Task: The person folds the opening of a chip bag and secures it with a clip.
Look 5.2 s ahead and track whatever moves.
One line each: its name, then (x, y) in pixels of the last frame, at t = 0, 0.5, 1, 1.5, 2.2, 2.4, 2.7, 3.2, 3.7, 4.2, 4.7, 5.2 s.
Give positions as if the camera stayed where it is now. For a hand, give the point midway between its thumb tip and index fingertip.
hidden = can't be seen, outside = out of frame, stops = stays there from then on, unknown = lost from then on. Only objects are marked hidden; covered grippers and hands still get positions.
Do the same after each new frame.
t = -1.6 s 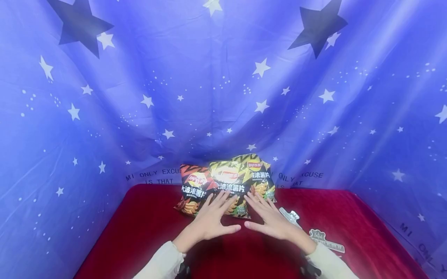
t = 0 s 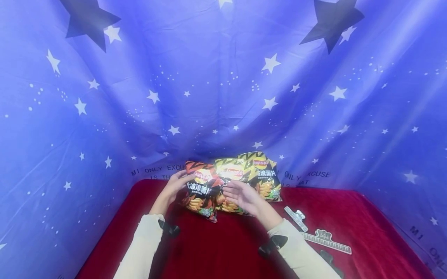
red and black chip bag: (200, 190) (200, 190) (200, 189) (219, 192) (232, 204) (233, 205) stops
left hand: (195, 174) (195, 174) (193, 169) (209, 173) (220, 183) (222, 180) (235, 180) (242, 183) stops
right hand: (235, 184) (227, 190) (224, 190) (247, 187) (260, 195) (260, 195) (260, 195) (259, 196) (257, 197) stops

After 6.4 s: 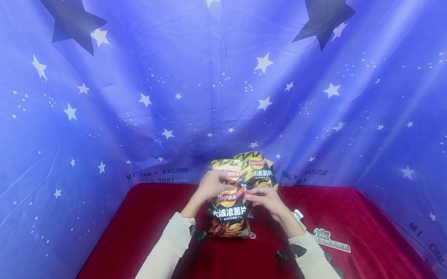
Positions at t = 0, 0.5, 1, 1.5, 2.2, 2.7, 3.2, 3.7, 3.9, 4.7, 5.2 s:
right hand: (253, 197) (254, 197) (255, 197) (258, 198) (254, 197) (252, 200) (251, 198) (252, 196) (252, 197) (262, 184) (285, 188)

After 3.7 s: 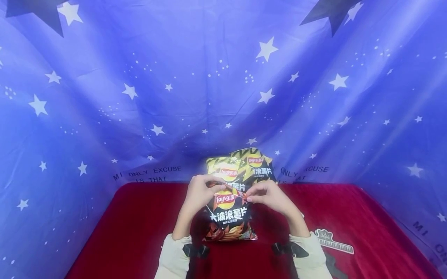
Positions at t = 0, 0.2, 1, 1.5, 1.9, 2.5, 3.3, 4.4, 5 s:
small dark bag clip: (296, 216) (296, 216) (296, 216) (296, 216) (296, 216) (295, 215) (297, 203) (260, 175) (262, 176)
right hand: (252, 199) (252, 199) (263, 185) (288, 189) (303, 209) (303, 213) (304, 200) (273, 173) (277, 174)

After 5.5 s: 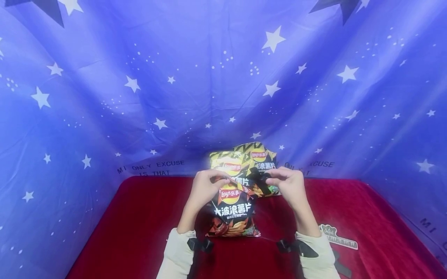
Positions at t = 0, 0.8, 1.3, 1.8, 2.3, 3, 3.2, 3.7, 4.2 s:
small dark bag clip: (261, 179) (252, 184) (250, 185) (248, 185) (246, 185) (244, 185) stops
right hand: (273, 176) (265, 183) (263, 184) (261, 183) (259, 182) (256, 183) stops

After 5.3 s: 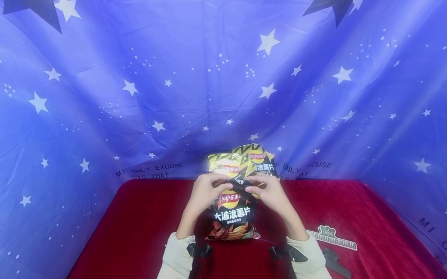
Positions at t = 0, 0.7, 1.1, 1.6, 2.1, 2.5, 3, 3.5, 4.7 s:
red and black chip bag: (232, 212) (232, 211) (232, 211) (231, 211) (232, 211) (232, 210) (231, 211) (229, 210) (178, 178)
small dark bag clip: (240, 187) (239, 186) (239, 186) (238, 186) (238, 185) (239, 184) (240, 186) (241, 186) (191, 157)
left hand: (237, 183) (236, 182) (236, 181) (236, 182) (229, 181) (216, 183) (212, 198) (212, 194) (157, 157)
right hand: (251, 185) (250, 184) (250, 184) (249, 184) (256, 190) (256, 199) (258, 201) (258, 202) (205, 167)

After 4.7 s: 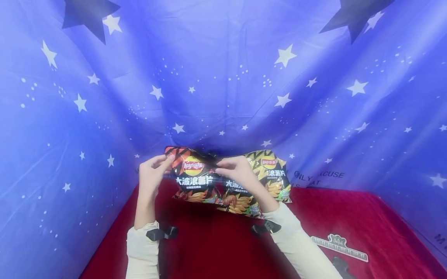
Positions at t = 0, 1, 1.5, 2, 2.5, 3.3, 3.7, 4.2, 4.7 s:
red and black chip bag: (195, 177) (178, 182) (177, 188) (179, 186) (177, 188) (180, 187) stops
small dark bag clip: (207, 158) (190, 165) (188, 170) (194, 169) (190, 171) (194, 172) stops
left hand: (177, 157) (164, 163) (164, 170) (174, 182) (170, 186) (173, 187) (171, 180) (180, 170) (201, 162)
right hand: (221, 168) (202, 176) (201, 182) (204, 184) (201, 187) (204, 191) (207, 188) (214, 176) (249, 159)

